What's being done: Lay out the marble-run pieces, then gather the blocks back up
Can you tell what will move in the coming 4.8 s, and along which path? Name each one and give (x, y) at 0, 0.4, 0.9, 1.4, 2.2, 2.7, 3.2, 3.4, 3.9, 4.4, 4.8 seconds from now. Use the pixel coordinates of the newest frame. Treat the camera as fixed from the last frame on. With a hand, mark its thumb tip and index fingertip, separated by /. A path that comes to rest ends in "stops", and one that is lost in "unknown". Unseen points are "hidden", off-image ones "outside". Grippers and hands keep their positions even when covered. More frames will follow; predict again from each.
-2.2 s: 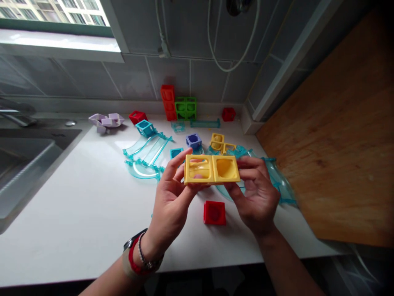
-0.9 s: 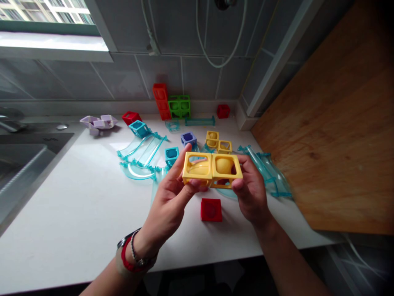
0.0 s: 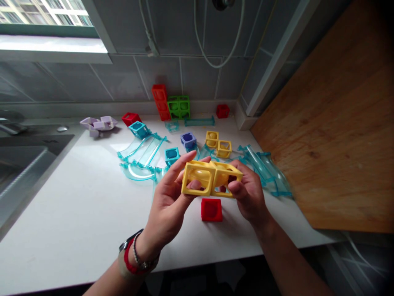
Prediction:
yellow two-cube block: (212, 178) (213, 179) (214, 180) (222, 154) (179, 179) (180, 179) (180, 178) (182, 179) (183, 176) (185, 178) (187, 199)
pair of yellow cube blocks: (218, 144) (218, 144) (218, 144) (218, 144) (218, 144) (214, 142) (223, 126) (227, 124) (214, 149) (218, 175) (221, 204)
left hand: (198, 182)/(195, 155) (199, 180)/(196, 155) (199, 180)/(195, 153) (198, 179)/(191, 154) (164, 162)/(182, 160) (164, 162)/(180, 161) (166, 165)/(182, 160) (167, 166)/(184, 160) (171, 167)/(190, 158) (176, 168)/(192, 161) (183, 175)/(197, 169)
right hand: (228, 184)/(227, 181) (236, 179)/(227, 187) (238, 177)/(227, 190) (228, 180)/(231, 168) (228, 156)/(226, 155) (223, 144)/(214, 141) (229, 137)/(226, 128) (233, 134)/(229, 124) (231, 161)/(223, 155) (225, 197)/(229, 174) (245, 237)/(241, 208)

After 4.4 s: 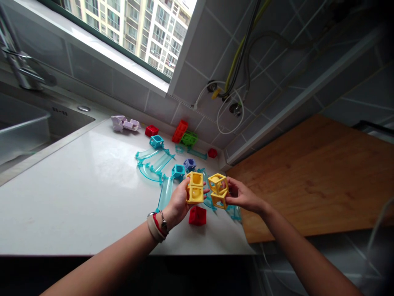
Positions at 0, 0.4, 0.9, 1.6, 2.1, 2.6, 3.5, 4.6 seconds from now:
yellow two-cube block: (195, 187) (201, 198) (203, 203) (204, 209) (201, 202) (202, 204) (197, 193) (201, 190)
pair of yellow cube blocks: (219, 190) (222, 203) (225, 202) (225, 208) (223, 203) (225, 200) (221, 187) (225, 193)
left hand: (193, 179)/(202, 179) (207, 184)/(209, 184) (216, 194)/(217, 188) (220, 212)/(218, 192) (216, 199)/(212, 186) (216, 199)/(213, 187) (210, 187)/(206, 178) (216, 207)/(207, 178)
right hand: (222, 201)/(223, 192) (231, 217)/(230, 206) (233, 211)/(230, 205) (233, 216)/(230, 204) (232, 210)/(222, 203) (232, 203)/(225, 198) (231, 193)/(229, 189) (222, 206)/(225, 193)

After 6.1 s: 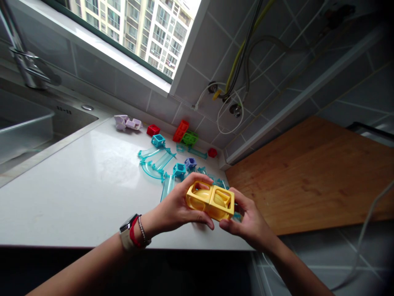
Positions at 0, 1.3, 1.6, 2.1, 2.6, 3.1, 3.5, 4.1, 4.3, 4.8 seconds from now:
yellow two-cube block: (200, 197) (191, 190) (190, 190) (192, 192) (192, 193) (192, 204) (190, 206) (193, 206) (193, 207) (192, 200)
pair of yellow cube blocks: (222, 203) (211, 186) (208, 187) (211, 189) (211, 190) (211, 204) (211, 205) (213, 207) (213, 208) (211, 205)
left hand: (217, 229)/(211, 185) (199, 177)/(192, 170) (197, 175)/(190, 170) (201, 179)/(193, 175) (202, 179)/(194, 175) (182, 175)/(195, 181) (180, 178)/(194, 181) (185, 178)/(198, 181) (184, 178)/(197, 182) (190, 172)/(196, 173)
right hand: (217, 224)/(220, 208) (207, 196)/(217, 182) (206, 195)/(214, 177) (210, 193)/(215, 178) (211, 195)/(215, 180) (222, 198)/(221, 173) (222, 202)/(223, 174) (226, 205)/(222, 179) (227, 202)/(220, 181) (218, 198)/(218, 178)

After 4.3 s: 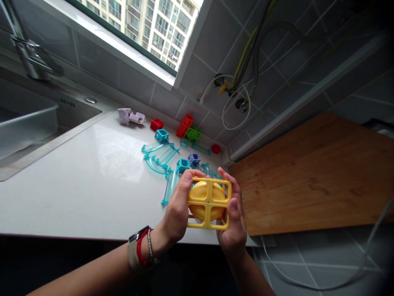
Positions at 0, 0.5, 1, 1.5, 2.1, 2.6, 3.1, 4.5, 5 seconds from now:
yellow two-cube block: (199, 202) (199, 196) (214, 212) (220, 154) (207, 137) (201, 137) stops
pair of yellow cube blocks: (219, 204) (219, 201) (232, 219) (232, 155) (213, 137) (206, 138) stops
left hand: (190, 173)/(202, 178) (197, 167)/(201, 168) (221, 208)/(220, 179) (208, 199)/(211, 202) (191, 187)/(194, 192) (190, 184)/(195, 187) (191, 187)/(194, 191) (191, 189)/(194, 193) (192, 189)/(194, 194)
right hand: (234, 199)/(226, 177) (225, 194)/(225, 174) (225, 223)/(223, 202) (231, 159)/(231, 150) (213, 136)/(214, 134) (205, 138)/(206, 136) (204, 138)/(206, 135) (216, 146)/(217, 144) (214, 152)/(216, 150)

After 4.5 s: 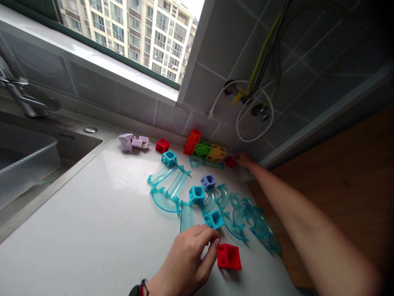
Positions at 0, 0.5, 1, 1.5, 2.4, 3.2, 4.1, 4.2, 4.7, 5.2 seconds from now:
teal cube block: (197, 194) (197, 194) (197, 194) (197, 196) (210, 190) (222, 219) (234, 219) (238, 226) (228, 232) (238, 240)
teal cube block: (214, 220) (214, 220) (214, 220) (214, 220) (214, 220) (212, 221) (218, 222) (218, 228) (204, 238) (213, 245)
left hand: (216, 243)/(220, 248) (217, 244)/(221, 250) (217, 245)/(220, 250) (222, 272)/(231, 257) (210, 257)/(219, 242) (205, 251)/(210, 241) (219, 247)/(214, 226) (223, 250)/(213, 217) (221, 256)/(221, 223) (227, 260)/(233, 228)
right hand: (231, 159)/(231, 156) (230, 167)/(231, 164) (209, 191)/(207, 187) (202, 203)/(198, 198) (216, 196)/(216, 195) (231, 229)/(224, 224) (237, 226)/(238, 203) (242, 233)/(241, 206) (230, 243)/(228, 212) (237, 251)/(236, 222)

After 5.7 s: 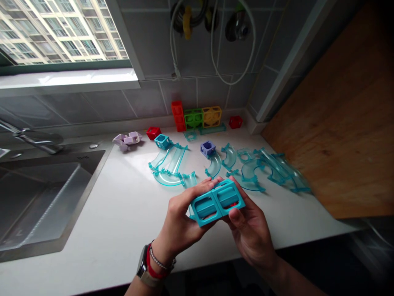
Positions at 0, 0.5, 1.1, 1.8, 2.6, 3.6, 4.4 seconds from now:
teal cube block: (228, 197) (227, 199) (228, 194) (173, 174) (143, 177) (187, 188) (192, 200)
teal cube block: (206, 209) (205, 210) (206, 206) (181, 195) (161, 185) (181, 208) (178, 212)
teal cube block: (163, 141) (163, 141) (163, 141) (163, 141) (165, 140) (227, 161) (216, 182)
left hand: (221, 219)/(218, 188) (218, 218)/(215, 189) (224, 227)/(213, 185) (178, 191)/(177, 176) (145, 179)/(156, 178) (180, 196)/(194, 187) (191, 213)/(191, 184)
right hand: (231, 210)/(231, 180) (228, 208)/(227, 182) (229, 203)/(230, 178) (173, 139)/(174, 135) (163, 140)/(166, 137) (238, 172)/(234, 166) (227, 192)/(221, 186)

